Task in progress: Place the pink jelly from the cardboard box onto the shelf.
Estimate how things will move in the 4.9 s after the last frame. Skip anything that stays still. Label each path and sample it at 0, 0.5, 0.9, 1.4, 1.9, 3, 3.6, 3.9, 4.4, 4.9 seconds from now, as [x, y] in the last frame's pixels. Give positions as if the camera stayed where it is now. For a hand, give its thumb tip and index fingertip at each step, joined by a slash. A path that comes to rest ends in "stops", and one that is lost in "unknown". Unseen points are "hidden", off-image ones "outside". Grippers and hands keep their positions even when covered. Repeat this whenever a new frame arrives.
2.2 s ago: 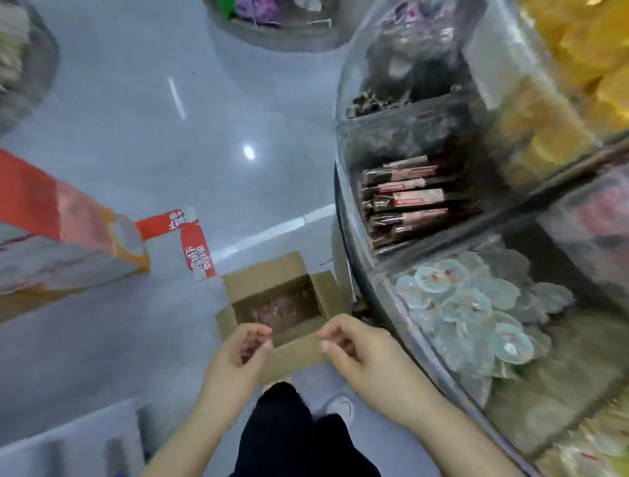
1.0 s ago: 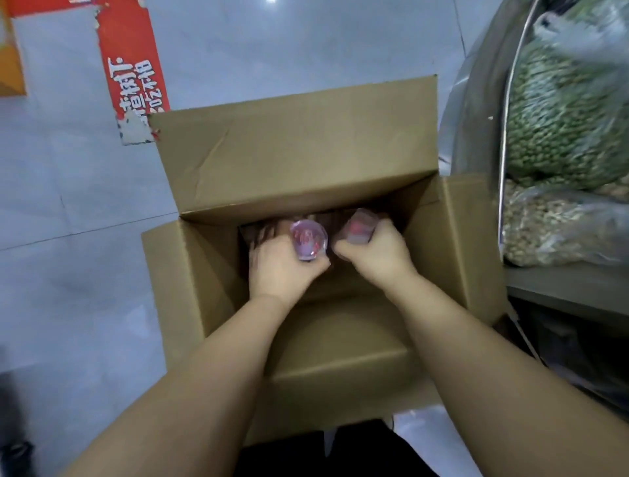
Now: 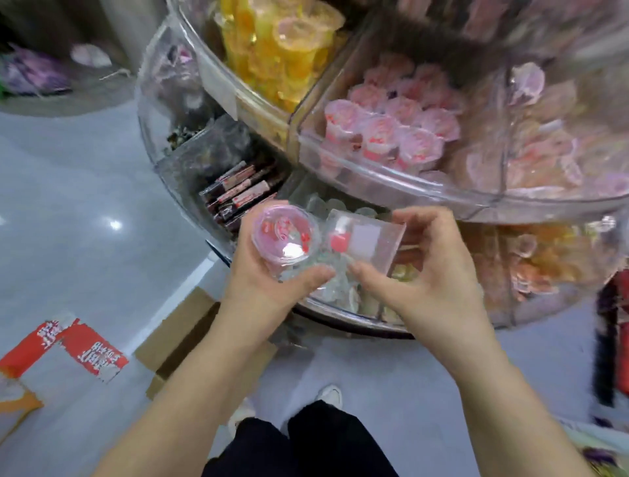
pink jelly cup: [285, 236] [418, 200] [430, 136] [413, 77] [416, 79] [385, 54] [383, 69] [380, 65] stops
pink jelly cup: [366, 241] [510, 193] [493, 143] [464, 156] [457, 160] [460, 157] [460, 157] [460, 157] [460, 157] hidden
left hand: [339, 273]/[299, 216] [462, 234]/[449, 186] [469, 176]/[471, 126] [432, 109]/[436, 64] [438, 105]/[430, 66] [373, 98]/[382, 31] [388, 92]/[388, 26] [379, 108]/[355, 50] [252, 171]/[251, 138] [176, 395]/[172, 383]
right hand: [346, 268]/[389, 219] [492, 232]/[507, 155] [466, 157]/[485, 117] [448, 165]/[464, 123] [442, 169]/[460, 128] [360, 83]/[382, 50] [366, 86]/[384, 71] [358, 84]/[380, 67] [304, 127]/[312, 103] [204, 356]/[201, 348]

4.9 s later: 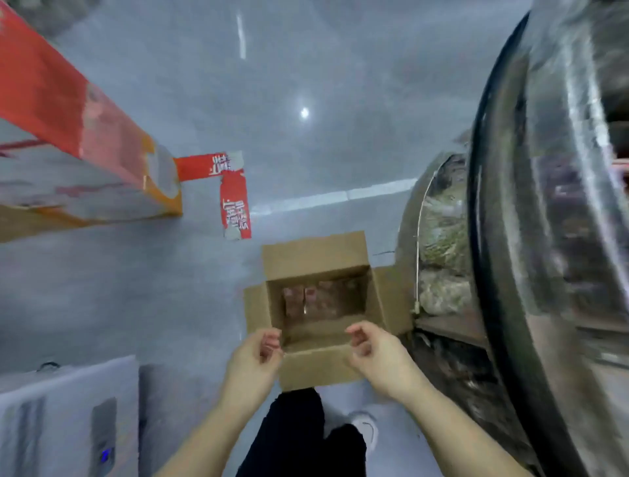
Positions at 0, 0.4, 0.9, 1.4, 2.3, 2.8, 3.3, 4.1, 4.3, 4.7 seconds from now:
pink jelly cup: hidden hidden [311, 308] [367, 331] hidden hidden hidden hidden hidden hidden
pink jelly cup: hidden hidden [334, 303] [464, 367] hidden hidden hidden hidden hidden hidden
left hand: [277, 354]/[284, 340] [310, 306]/[303, 307] [314, 317]/[309, 305] [408, 351]/[409, 259] unknown
right hand: [341, 349]/[341, 332] [326, 315]/[326, 304] [331, 309]/[335, 300] [423, 419]/[449, 312] unknown

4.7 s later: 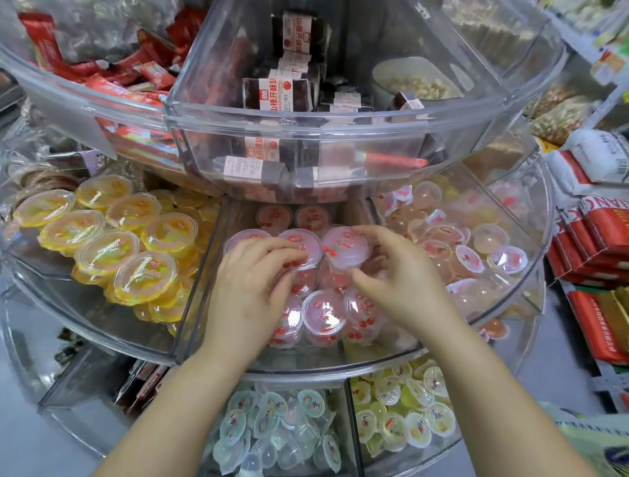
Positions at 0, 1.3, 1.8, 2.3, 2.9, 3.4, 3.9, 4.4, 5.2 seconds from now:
pink jelly cup: hidden hidden hidden hidden outside outside outside [216, 356] [218, 297]
pink jelly cup: hidden hidden hidden hidden outside outside [400, 475] [323, 327] [276, 292]
left hand: [290, 276]/[300, 258] outside outside outside outside outside outside/[314, 407] [277, 351]/[223, 312] [251, 325]/[220, 270]
right hand: [350, 270]/[346, 231] outside outside outside outside outside outside/[358, 400] [306, 353]/[303, 288] [266, 321]/[292, 278]

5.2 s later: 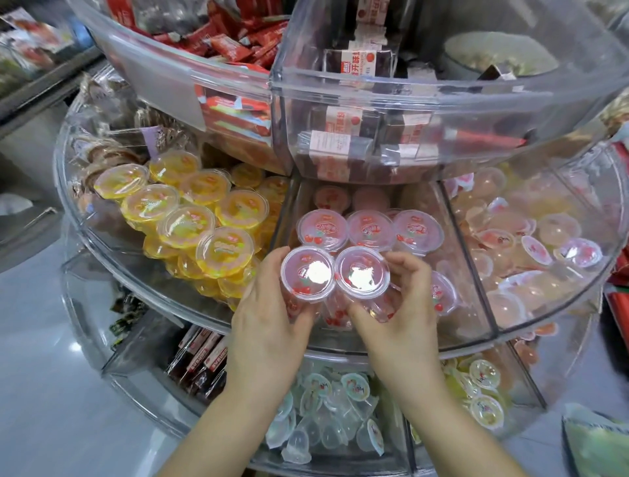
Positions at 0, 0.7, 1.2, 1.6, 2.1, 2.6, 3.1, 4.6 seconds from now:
pink jelly cup: hidden hidden hidden hidden hidden outside outside [411, 281]
pink jelly cup: hidden hidden hidden hidden hidden hidden outside [461, 273]
left hand: [320, 305]/[295, 248] [314, 300]/[272, 242] [266, 465]/[242, 440] outside outside outside outside [420, 307]/[393, 253]
right hand: [340, 301]/[376, 259] [337, 304]/[372, 256] [307, 459]/[295, 450] outside [229, 474]/[234, 465] [228, 466]/[228, 461] outside [429, 295]/[458, 254]

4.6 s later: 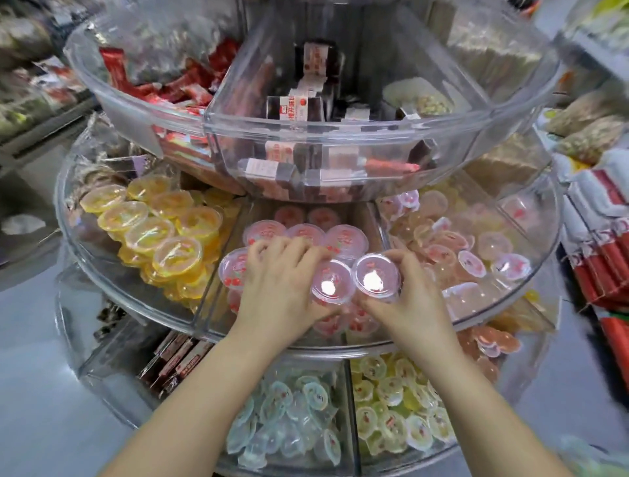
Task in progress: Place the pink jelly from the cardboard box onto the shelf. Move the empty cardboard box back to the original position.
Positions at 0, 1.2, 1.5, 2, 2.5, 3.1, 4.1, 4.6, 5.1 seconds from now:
open brown cardboard box: outside outside outside outside outside outside outside [16, 150] [103, 94]
left hand: [344, 307]/[321, 259] [318, 299]/[308, 265] [178, 400]/[176, 384] outside outside outside outside outside [51, 77]/[56, 69]
right hand: [352, 297]/[375, 260] [372, 307]/[403, 245] [268, 386]/[257, 366] outside [227, 476]/[219, 460] outside outside [33, 133]/[44, 131] [115, 81]/[123, 79]

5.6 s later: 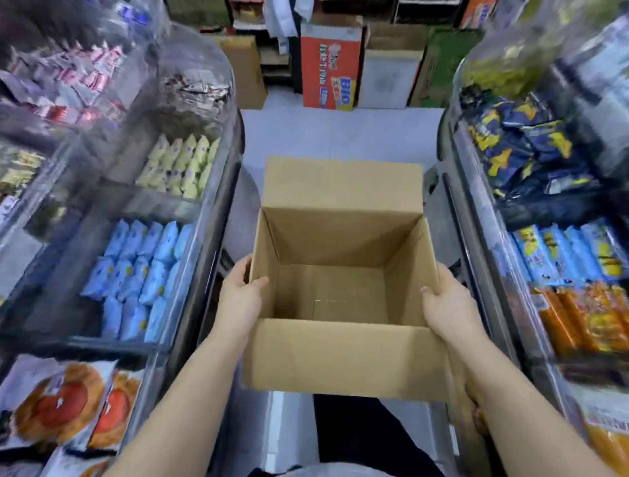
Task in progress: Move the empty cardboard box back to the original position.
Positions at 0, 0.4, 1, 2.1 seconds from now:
open brown cardboard box: [344, 275] [355, 122] [361, 29] [348, 102]
left hand: [264, 280]/[272, 254] [298, 127]/[300, 108] [322, 27]/[321, 18] [329, 101]/[329, 96]
right hand: [427, 286]/[425, 259] [417, 119]/[414, 109] [402, 28]/[398, 21] [370, 100]/[368, 96]

